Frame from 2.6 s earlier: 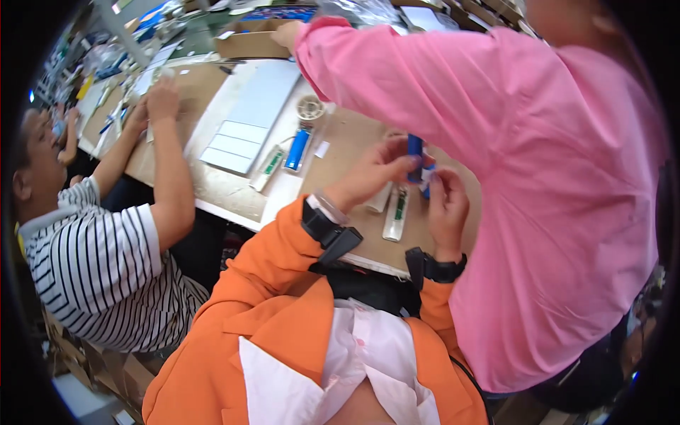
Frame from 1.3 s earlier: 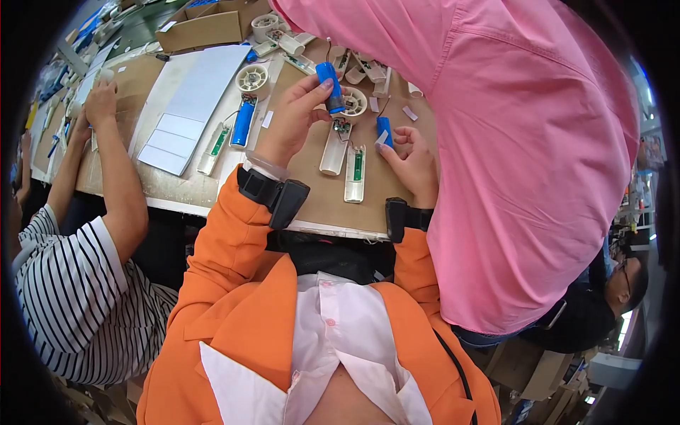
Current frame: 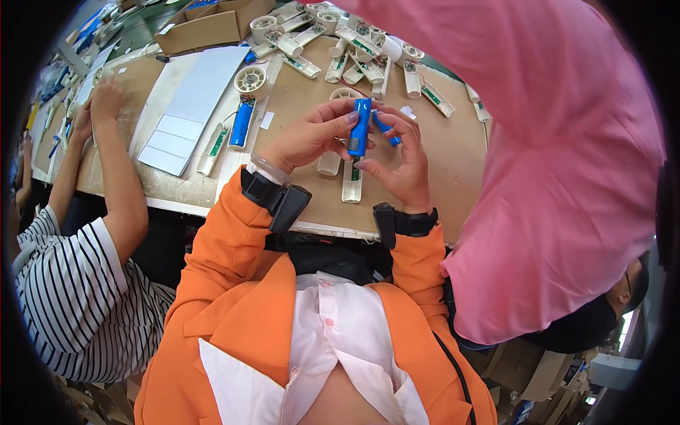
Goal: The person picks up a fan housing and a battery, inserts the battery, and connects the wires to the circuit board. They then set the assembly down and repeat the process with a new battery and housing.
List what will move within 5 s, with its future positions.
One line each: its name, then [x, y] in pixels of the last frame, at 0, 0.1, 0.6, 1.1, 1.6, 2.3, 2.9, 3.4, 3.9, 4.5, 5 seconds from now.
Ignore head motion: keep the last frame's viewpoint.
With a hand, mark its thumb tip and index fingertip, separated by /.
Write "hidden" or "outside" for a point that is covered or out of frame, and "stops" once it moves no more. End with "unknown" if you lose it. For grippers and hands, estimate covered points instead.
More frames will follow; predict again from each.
blue cylindrical battery with wire lead: [359, 127] [363, 132] [362, 144] [362, 144] [403, 138] [402, 171] [416, 161] [414, 161] [413, 158] [413, 154] [424, 157]
white fan housing with round head: [335, 149] [335, 149] [335, 149] [335, 149] [335, 149] [335, 149] [335, 149] [339, 146] [336, 133] [367, 161] [367, 161]
white handle cover with green circuit board: [353, 178] [353, 178] [353, 178] [353, 178] [353, 178] [353, 178] [359, 159] [279, 151] [316, 147] hidden hidden
left hand: [353, 113]/[372, 105] [355, 115]/[373, 105] [364, 135]/[379, 122] [368, 138]/[383, 105] [341, 105]/[346, 78] [359, 152]/[366, 151] [363, 195]/[367, 172] [297, 162]/[293, 140] [311, 159]/[313, 134] [307, 144]/[311, 135] [317, 149]/[319, 141]
right hand: [358, 159]/[381, 118] [353, 165]/[380, 118] [356, 173]/[377, 126] [359, 172]/[381, 120] [387, 164]/[411, 117] [397, 198]/[408, 144] [408, 184]/[421, 136] [407, 184]/[419, 137] [246, 110]/[240, 86] [357, 167]/[364, 129] [187, 188]/[164, 161]

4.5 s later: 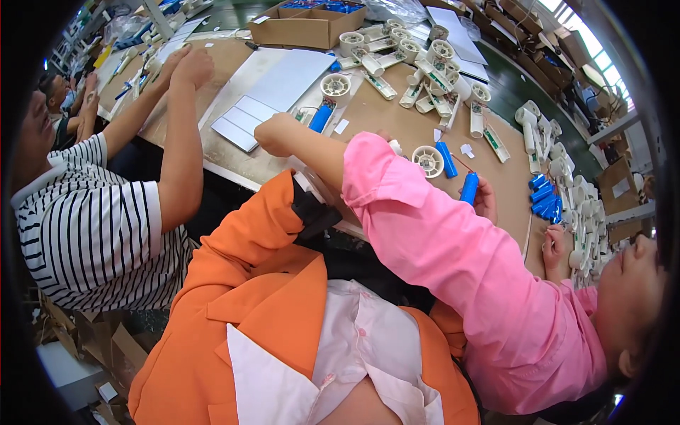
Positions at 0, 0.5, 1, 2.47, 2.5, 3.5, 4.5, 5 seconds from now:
blue cylindrical battery with wire lead: [469, 190] [477, 196] [476, 193] [466, 197] [466, 196] [448, 200] [426, 217] [419, 217]
white fan housing with round head: [414, 156] [414, 156] [414, 156] [414, 156] [414, 156] [419, 188] stops
white handle cover with green circuit board: hidden hidden hidden [381, 175] [381, 174] [379, 193] stops
left hand: [373, 161]/[378, 154] [381, 169]/[384, 162] [379, 173]/[380, 169] [383, 187]/[391, 173] [382, 186]/[390, 172] [429, 189]/[443, 155] [423, 181]/[443, 153] [425, 173]/[445, 152]
right hand: [417, 190]/[430, 157] [255, 166]/[240, 135] [255, 153]/[239, 123] [453, 216]/[476, 181] [453, 215]/[476, 180] [437, 225]/[458, 179] [425, 241]/[433, 197] [422, 238]/[427, 196]

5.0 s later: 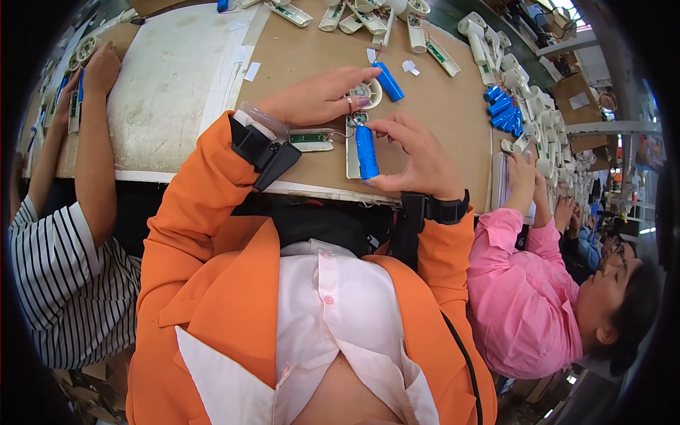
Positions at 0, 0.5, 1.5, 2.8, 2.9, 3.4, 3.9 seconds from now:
blue cylindrical battery with wire lead: [365, 152] [367, 150] [367, 157] [356, 152] [354, 152] [356, 156] [353, 160]
left hand: [361, 99]/[381, 70] [364, 101]/[379, 71] [349, 132]/[382, 82] [345, 124]/[381, 79] [345, 125]/[381, 79] [347, 127]/[382, 82] [347, 132]/[382, 86]
right hand: [375, 176]/[370, 126] [378, 174]/[368, 124] [376, 182]/[371, 133] [355, 183]/[366, 149] [354, 181]/[365, 150] [359, 159]/[365, 146] [357, 138]/[358, 140]

